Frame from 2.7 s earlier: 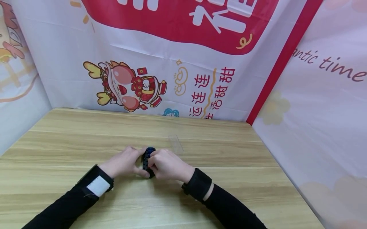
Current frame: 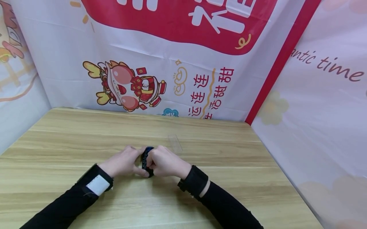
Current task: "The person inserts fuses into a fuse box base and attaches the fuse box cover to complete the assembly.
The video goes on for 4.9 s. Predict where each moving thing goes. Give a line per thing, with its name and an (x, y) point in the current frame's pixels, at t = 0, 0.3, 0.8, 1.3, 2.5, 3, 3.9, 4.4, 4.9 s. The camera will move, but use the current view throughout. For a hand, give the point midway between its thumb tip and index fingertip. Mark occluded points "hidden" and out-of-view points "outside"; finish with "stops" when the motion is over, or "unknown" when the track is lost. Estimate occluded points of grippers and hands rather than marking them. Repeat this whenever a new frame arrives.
right hand: (151, 166) (151, 166) (151, 166) (150, 166) (164, 144) (173, 140) (173, 142) unknown

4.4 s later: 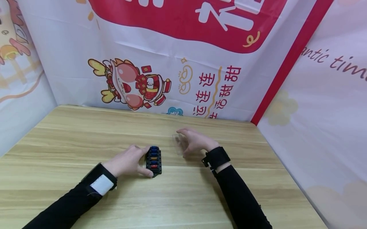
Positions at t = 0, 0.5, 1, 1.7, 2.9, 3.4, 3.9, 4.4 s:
clear plastic fuse box cover: (181, 144) (181, 145) (178, 146) (171, 146) (155, 155) (155, 157) stops
left hand: (149, 159) (149, 159) (149, 159) (151, 147) (152, 152) (151, 155) stops

